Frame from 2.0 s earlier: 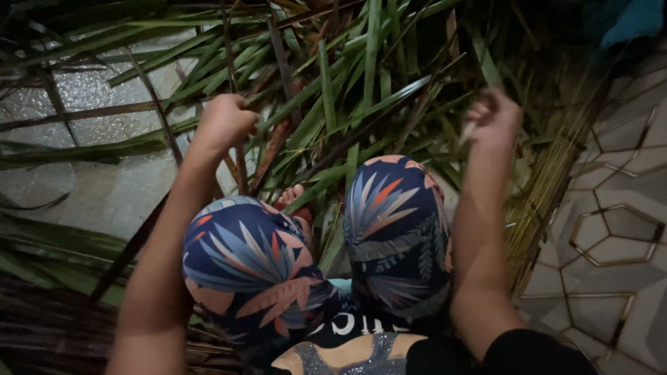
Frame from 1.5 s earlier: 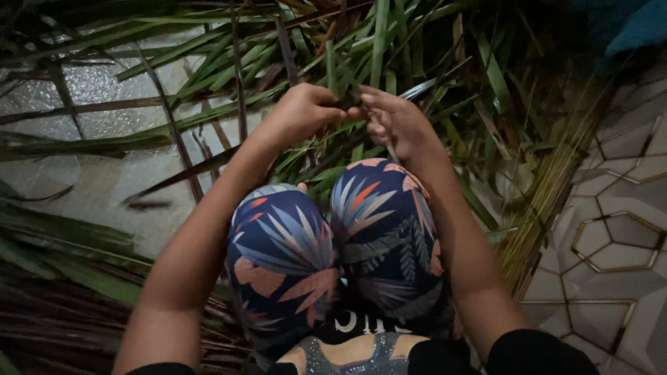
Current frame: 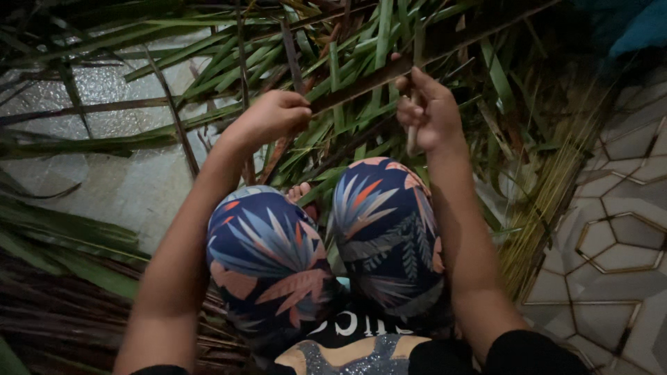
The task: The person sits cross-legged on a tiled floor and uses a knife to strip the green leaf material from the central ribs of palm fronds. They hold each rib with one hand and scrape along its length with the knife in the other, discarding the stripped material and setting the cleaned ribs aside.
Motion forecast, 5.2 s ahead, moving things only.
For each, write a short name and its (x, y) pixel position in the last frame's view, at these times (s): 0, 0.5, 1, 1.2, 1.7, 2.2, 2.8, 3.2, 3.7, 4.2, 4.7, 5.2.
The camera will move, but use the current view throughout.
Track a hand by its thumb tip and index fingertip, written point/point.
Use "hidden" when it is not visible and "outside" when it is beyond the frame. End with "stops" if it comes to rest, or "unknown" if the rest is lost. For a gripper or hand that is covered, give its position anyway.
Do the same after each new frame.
small knife with pale handle: (416, 89) (359, 97) (379, 110) (360, 114) (362, 115) (394, 104) (347, 96) (389, 104) (378, 108) (358, 105) (370, 108) (433, 80)
dark palm leaflet with thin rib: (375, 78) (358, 51) (377, 64) (367, 64) (387, 64) (402, 62) (368, 55) (363, 64) (368, 61) (363, 59) (361, 56) (363, 66)
left hand: (310, 116)/(311, 129) (336, 95)/(335, 98) (336, 125)/(339, 129) (338, 115)/(340, 122) (342, 100)/(341, 107) (333, 98)/(322, 111) (333, 94)/(329, 98) (329, 95)/(321, 107) (332, 94)/(324, 106) (335, 98)/(337, 92) (332, 91)/(338, 88) (311, 97)/(317, 96)
right hand: (413, 72)/(397, 66) (361, 100)/(344, 87) (373, 95)/(362, 72) (358, 109)/(349, 90) (352, 101)/(345, 81) (396, 79)/(400, 81) (351, 104)/(338, 80) (382, 88)/(384, 81) (368, 92)/(360, 87) (359, 97)/(359, 102) (361, 96)/(349, 78) (431, 57)/(437, 60)

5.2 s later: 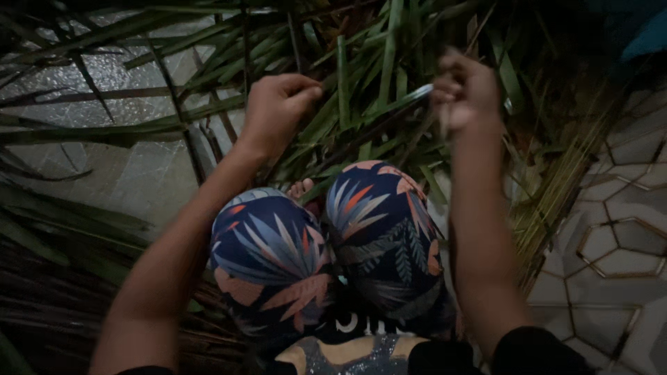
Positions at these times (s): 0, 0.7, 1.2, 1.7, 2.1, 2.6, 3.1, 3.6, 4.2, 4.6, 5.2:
small knife with pale handle: (445, 81) (393, 100) (363, 104) (397, 96) (379, 105) (386, 105) (402, 97) (388, 105) (369, 112) (409, 101) (412, 98)
dark palm leaflet with thin rib: (375, 65) (372, 72) (368, 67) (373, 73) (368, 78) (370, 65) (371, 72) (374, 70) (365, 82) stops
left hand: (321, 94)/(326, 93) (335, 96)/(339, 94) (335, 91)/(337, 86) (332, 97)/(337, 94) (335, 96)/(340, 100) (337, 93)/(339, 94) (332, 100)/(336, 96) (347, 94)/(349, 98) (342, 93)/(347, 92) (338, 106)/(345, 113) (337, 99)/(343, 98)
right hand: (444, 57)/(450, 61) (383, 78)/(389, 81) (359, 93)/(348, 84) (391, 79)/(387, 86) (372, 97)/(364, 83) (379, 95)/(371, 74) (400, 80)/(397, 68) (381, 91)/(384, 100) (363, 107)/(351, 90) (407, 78)/(404, 72) (411, 77)/(407, 66)

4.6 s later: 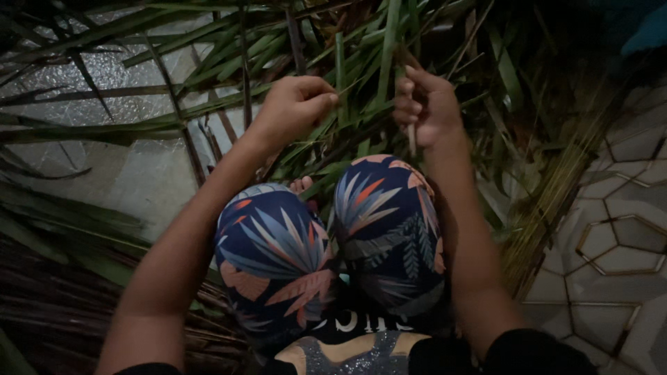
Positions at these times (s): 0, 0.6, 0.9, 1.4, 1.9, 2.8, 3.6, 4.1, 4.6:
small knife with pale handle: (406, 96) (410, 93) (356, 106) (388, 107) (393, 104) (400, 101) (427, 91) (383, 107) (380, 108)
dark palm leaflet with thin rib: (365, 78) (365, 78) (354, 87) (366, 85) (364, 85) stops
left hand: (335, 102)/(342, 108) (334, 94)/(340, 93) (337, 96)/(341, 99) (337, 107)/(335, 109) (337, 104)/(339, 113) (333, 112)/(333, 122) (333, 99)/(341, 107) (336, 102)/(341, 104) (344, 94)/(349, 97)
right hand: (405, 72)/(402, 67) (409, 72)/(404, 60) (359, 107)/(349, 90) (384, 88)/(384, 81) (386, 82)/(381, 75) (397, 75)/(400, 75) (428, 68)/(429, 70) (377, 93)/(365, 78) (375, 88)/(374, 98)

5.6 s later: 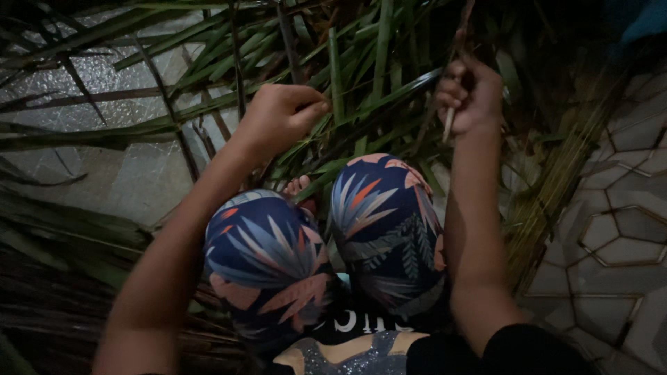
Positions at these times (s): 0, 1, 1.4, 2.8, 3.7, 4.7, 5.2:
small knife with pale handle: (456, 85) (464, 98) (432, 108) (413, 90) (432, 89) (380, 110) (389, 96)
dark palm leaflet with thin rib: (365, 90) (350, 75) (350, 71) (358, 75) (357, 76) (344, 67) (360, 70)
left hand: (326, 108)/(332, 111) (308, 91)/(312, 89) (310, 83)/(311, 97) (324, 96)/(327, 94) (322, 93)/(326, 91) (306, 65)/(308, 79) (309, 88)/(329, 101)
right hand: (460, 51)/(456, 29) (476, 65)/(474, 78) (438, 85)/(433, 78) (407, 67)/(412, 81) (430, 57)/(432, 58) (377, 86)/(354, 84) (391, 79)/(388, 85)

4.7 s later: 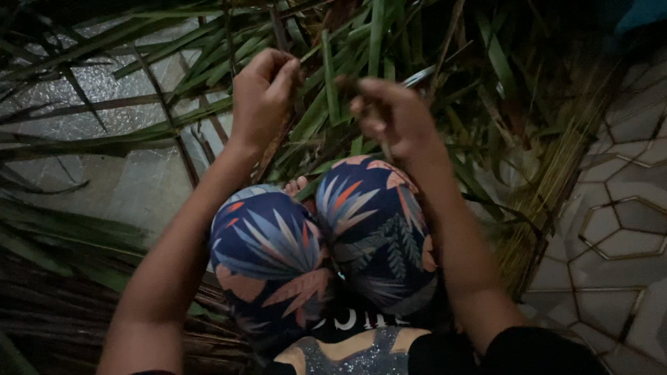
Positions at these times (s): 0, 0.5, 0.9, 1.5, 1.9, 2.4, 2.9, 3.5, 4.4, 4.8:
small knife with pale handle: (370, 109) (381, 95) (354, 90) (344, 93) (385, 96) (338, 92) (396, 111) (391, 127) (429, 148) (443, 156)
dark palm leaflet with thin rib: (333, 69) (351, 70) (347, 93) (344, 93) (350, 84) (334, 101) (347, 110) hidden hidden hidden
left hand: (296, 68)/(298, 81) (299, 90)/(320, 102) (334, 111)/(332, 96) (325, 101)/(334, 103) (316, 102)/(318, 112) (320, 103)/(326, 111) (302, 127)/(303, 131) (322, 149)/(328, 140) (259, 205)/(249, 205) (246, 146)/(244, 136)
right hand: (366, 85)/(344, 85) (381, 79)/(378, 85) (356, 89)/(350, 89) (355, 94)/(351, 88) (399, 65)/(393, 64) (344, 95)/(337, 86) (385, 77)/(389, 95) (376, 139)/(386, 147) (501, 226)/(503, 229) (440, 161)/(452, 151)

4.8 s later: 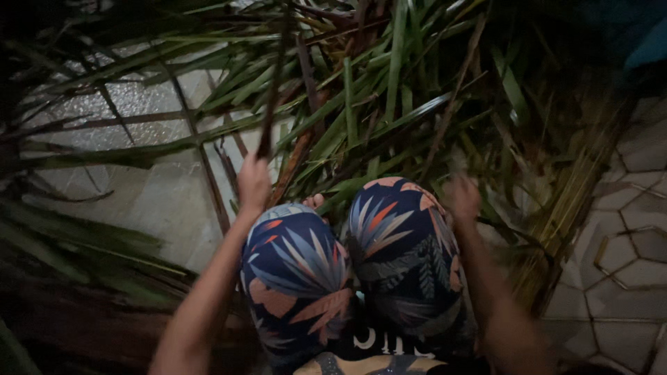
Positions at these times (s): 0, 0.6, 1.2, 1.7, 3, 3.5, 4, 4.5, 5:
small knife with pale handle: (456, 177) (410, 91) (394, 103) (395, 112) (398, 119) (403, 120) (404, 122) (401, 122) (398, 120)
brown palm leaflet: (274, 89) (351, 105) (258, 114) (233, 150) stops
bunch of brown palm leaflets: (89, 323) (89, 323) (89, 323) (141, 283) (159, 240) stops
bunch of green palm leaflets: hidden hidden outside outside hidden (46, 328) (57, 321) (68, 315) (165, 256)
left hand: (266, 161)/(263, 152) (309, 163)/(308, 157) (266, 179)/(250, 171) (194, 257)/(201, 303) unknown
right hand: (453, 182)/(464, 172) (410, 59)/(408, 76) (387, 101)/(382, 97) (388, 105)/(385, 108) (392, 120)/(385, 120) (397, 117)/(390, 121) (400, 121)/(394, 123) (396, 121)/(393, 124) (395, 119)/(389, 121)

